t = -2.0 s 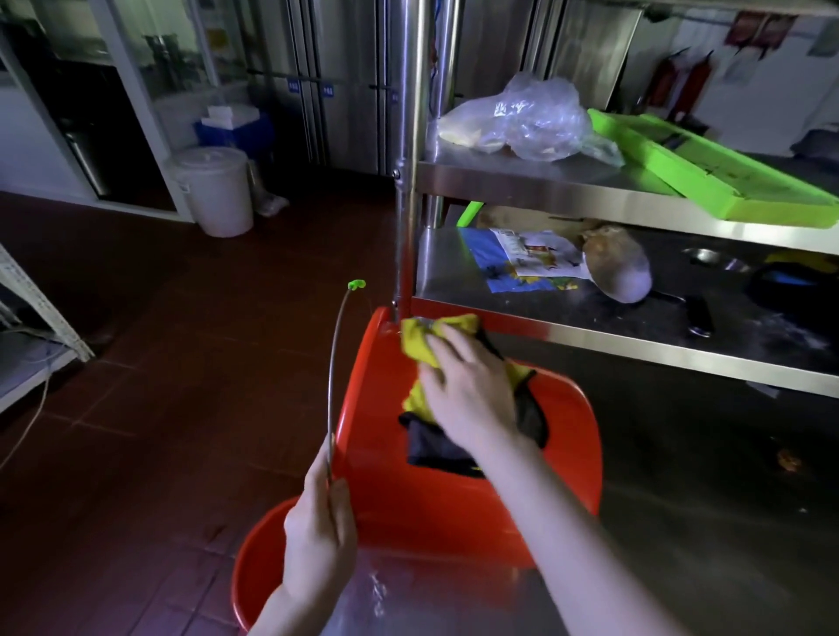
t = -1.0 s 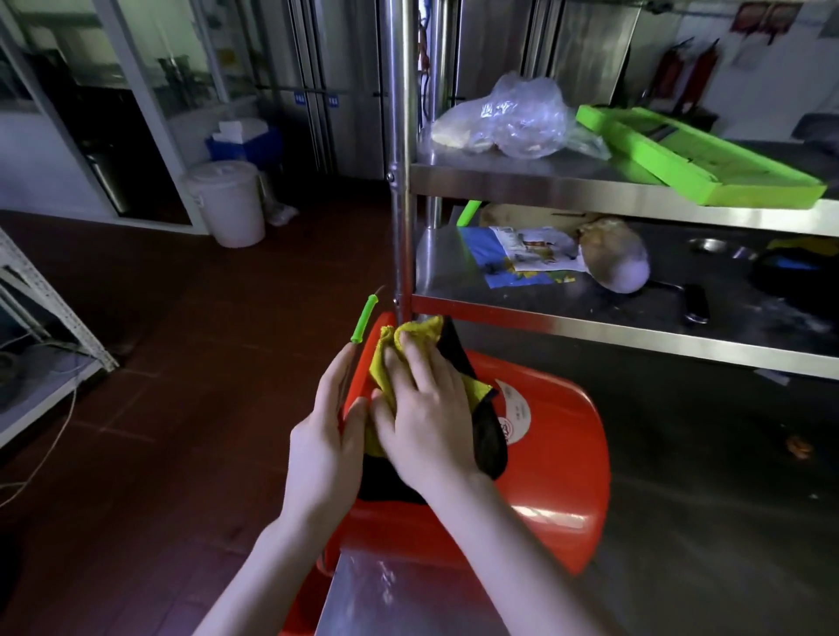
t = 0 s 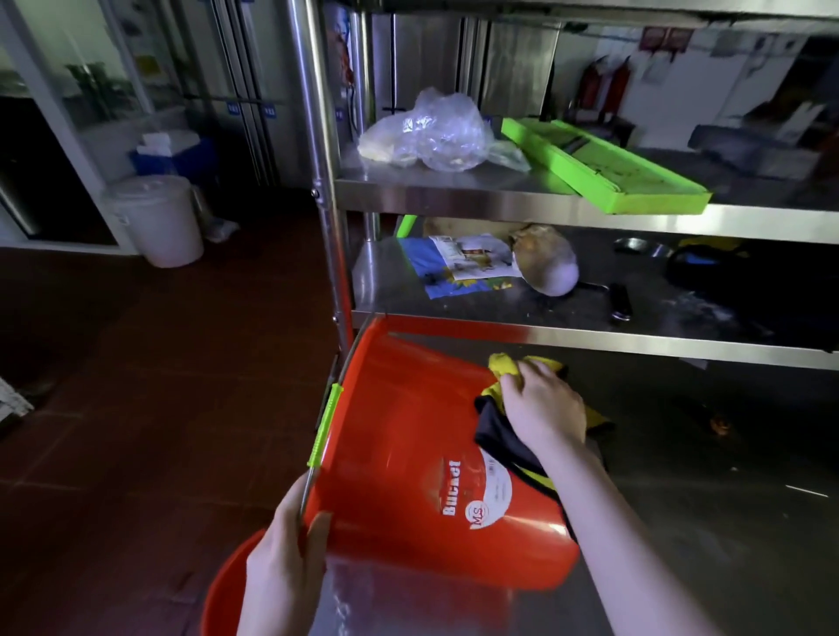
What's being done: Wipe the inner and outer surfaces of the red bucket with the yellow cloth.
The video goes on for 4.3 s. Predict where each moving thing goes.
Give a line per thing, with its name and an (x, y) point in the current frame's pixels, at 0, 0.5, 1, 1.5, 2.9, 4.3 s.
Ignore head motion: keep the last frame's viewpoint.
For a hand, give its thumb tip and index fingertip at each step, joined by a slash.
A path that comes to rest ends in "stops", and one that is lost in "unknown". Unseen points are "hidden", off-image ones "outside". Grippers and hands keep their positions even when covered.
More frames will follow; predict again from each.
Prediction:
red plastic bucket: (439, 459) (448, 478) (454, 438) (442, 450) (435, 494) (429, 497)
yellow and black cloth: (531, 420) (435, 464) (413, 419) (474, 402) (528, 436) (508, 443)
left hand: (331, 525)/(323, 468) (370, 361)/(354, 308) (344, 436)/(340, 373) (335, 485)/(327, 419) (341, 460)/(336, 397) (304, 489)/(306, 433)
right hand: (512, 373)/(513, 371) (388, 478)/(384, 414) (364, 409)/(372, 366) (438, 367)/(435, 348) (509, 381)/(507, 385) (481, 402)/(484, 384)

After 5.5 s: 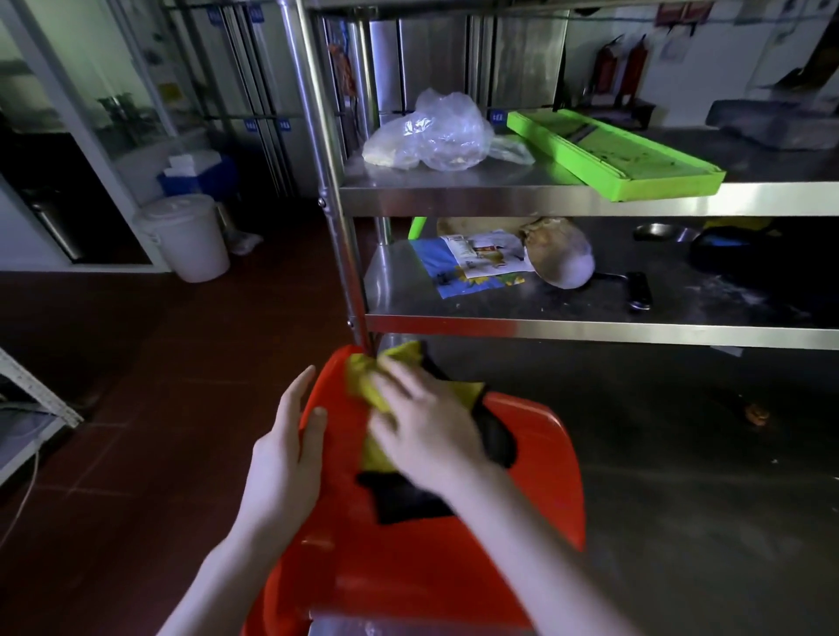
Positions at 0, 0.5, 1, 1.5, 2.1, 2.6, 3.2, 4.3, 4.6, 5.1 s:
red plastic bucket: (426, 498) (414, 487) (407, 512) (423, 499) (427, 519) (424, 520) (425, 514) (266, 517) (183, 610) outside
yellow and black cloth: (426, 430) (505, 431) (397, 472) (459, 422) (456, 461) (395, 438) (437, 418) (515, 551) (483, 583) (483, 583)
left hand: (323, 410)/(320, 366) (286, 468)/(285, 420) (321, 376)/(308, 353) (304, 449)/(310, 403) (330, 377)/(328, 345) (311, 418)/(305, 371) (292, 453)/(295, 408) (253, 471)/(292, 376) (132, 621)/(193, 498) outside
right hand: (374, 412)/(372, 377) (477, 379)/(477, 373) (335, 487)/(332, 428) (409, 397)/(411, 370) (417, 449)/(421, 403) (335, 437)/(343, 387) (391, 387)/(392, 360) (505, 539)/(487, 504) (407, 528)/(390, 498) (87, 576)/(173, 512)

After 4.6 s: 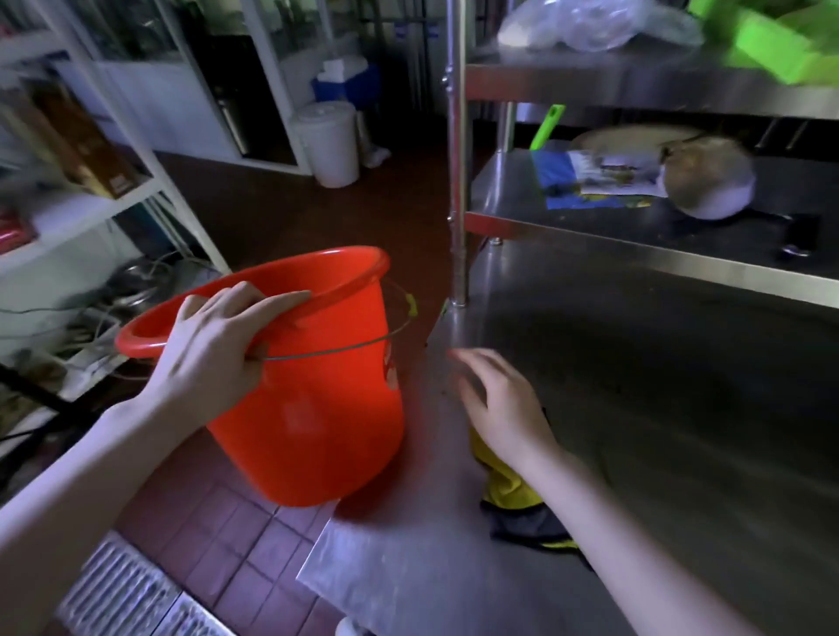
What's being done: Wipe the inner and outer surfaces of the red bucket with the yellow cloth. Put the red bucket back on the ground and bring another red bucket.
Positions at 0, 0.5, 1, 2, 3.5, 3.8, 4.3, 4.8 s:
red plastic bucket: (288, 367) (189, 386) (131, 429) (222, 401) (285, 404) stops
red plastic bucket: (323, 363) (323, 363) (323, 363) (323, 363) (368, 449) (371, 454) (351, 458) (306, 394)
left hand: (259, 354)/(304, 290) (136, 438)/(180, 383) (32, 525)/outside (174, 436)/(158, 432) (326, 448)/(326, 435) (320, 460)/(326, 442) (296, 466)/(302, 446) (246, 405)/(254, 383)
right hand: (458, 376)/(449, 352) (236, 332)/(290, 317) (191, 413)/(228, 371) (263, 390)/(286, 378) (402, 461)/(424, 443) (404, 461)/(431, 446) (400, 458)/(413, 448) (366, 396)/(381, 376)

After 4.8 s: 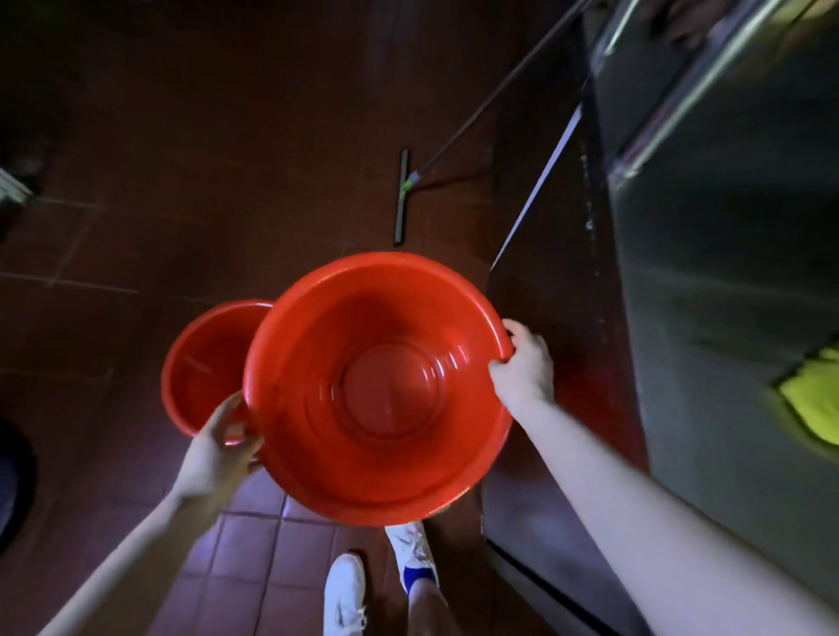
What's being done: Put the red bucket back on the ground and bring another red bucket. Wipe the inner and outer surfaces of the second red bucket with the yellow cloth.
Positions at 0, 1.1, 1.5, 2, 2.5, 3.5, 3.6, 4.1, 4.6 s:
red plastic bucket: (379, 388) outside outside outside outside outside outside outside outside
yellow and black cloth: (813, 396) (813, 396) (813, 396) (795, 402) (776, 432) outside outside outside outside

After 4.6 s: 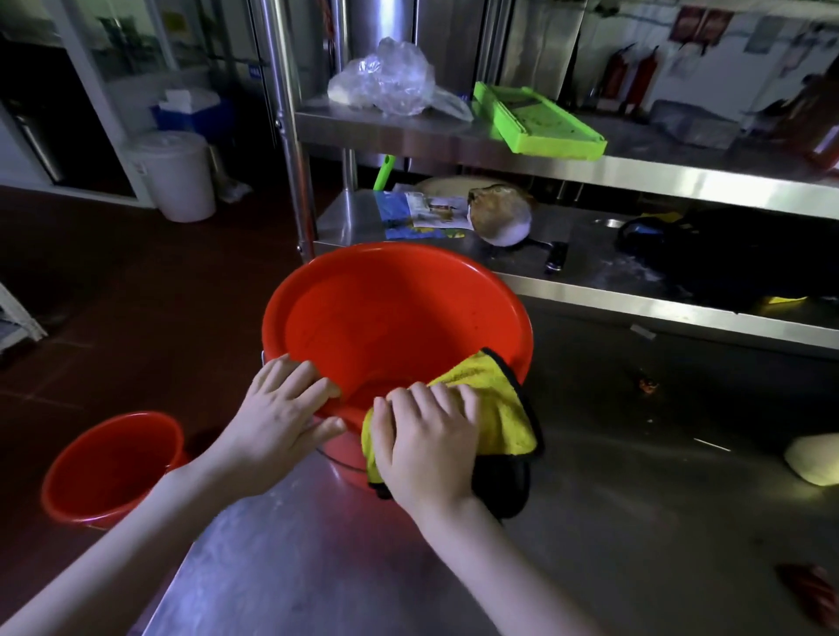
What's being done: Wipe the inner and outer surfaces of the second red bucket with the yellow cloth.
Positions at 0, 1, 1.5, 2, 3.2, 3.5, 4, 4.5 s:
red plastic bucket: (396, 361) (372, 361) (374, 350) (373, 347) (376, 358) (364, 358) (382, 368) (369, 368)
yellow and black cloth: (465, 430) (485, 356) (454, 394) (477, 400) (479, 361) (446, 424) (466, 405) (472, 369)
left hand: (345, 413)/(336, 397) (306, 399)/(318, 385) (362, 418)/(356, 406) (373, 429)/(365, 417) (348, 415)/(337, 403) (365, 435)/(351, 421) (340, 422)/(335, 412) (355, 427)/(351, 422)
right hand: (392, 393)/(399, 419) (478, 346)/(489, 369) (418, 381)/(424, 404) (403, 392)/(403, 416) (481, 343)/(482, 372) (391, 394)/(399, 422) (444, 387)/(442, 410) (478, 353)/(481, 375)

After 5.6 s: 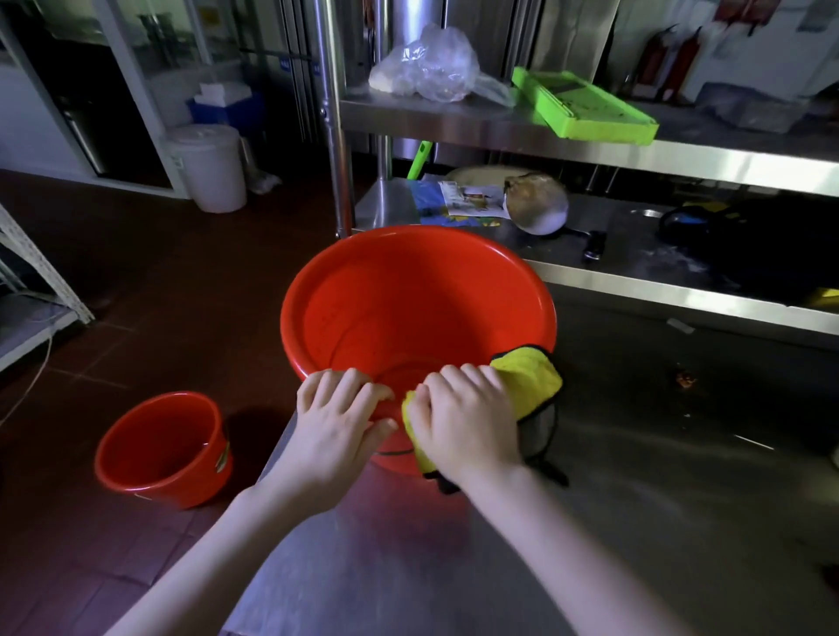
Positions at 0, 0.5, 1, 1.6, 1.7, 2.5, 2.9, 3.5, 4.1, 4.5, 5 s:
red plastic bucket: (417, 341) (424, 340) (423, 342) (423, 336) (427, 336) (420, 341) (405, 337) (419, 338) (394, 338) (403, 336) (413, 338)
yellow and black cloth: (498, 407) (527, 381) (537, 342) (530, 361) (542, 348) (528, 340) (499, 384) (503, 418) (506, 338) (470, 398) (505, 386)
left hand: (388, 415)/(385, 399) (418, 400)/(410, 394) (380, 388)/(370, 372) (418, 403)/(401, 390) (421, 408)/(402, 392) (388, 392)/(365, 377) (398, 423)/(377, 410) (413, 424)/(391, 418) (370, 394)/(360, 378) (342, 377)/(344, 391) (372, 367)/(346, 380)
right hand: (429, 383)/(439, 407) (461, 368)/(466, 395) (527, 327)/(534, 358) (502, 347)/(511, 371) (531, 333)/(537, 362) (525, 328)/(523, 356) (453, 381)/(459, 402) (421, 390)/(427, 422) (495, 325)/(500, 357) (393, 386)/(405, 413) (449, 373)/(450, 396)

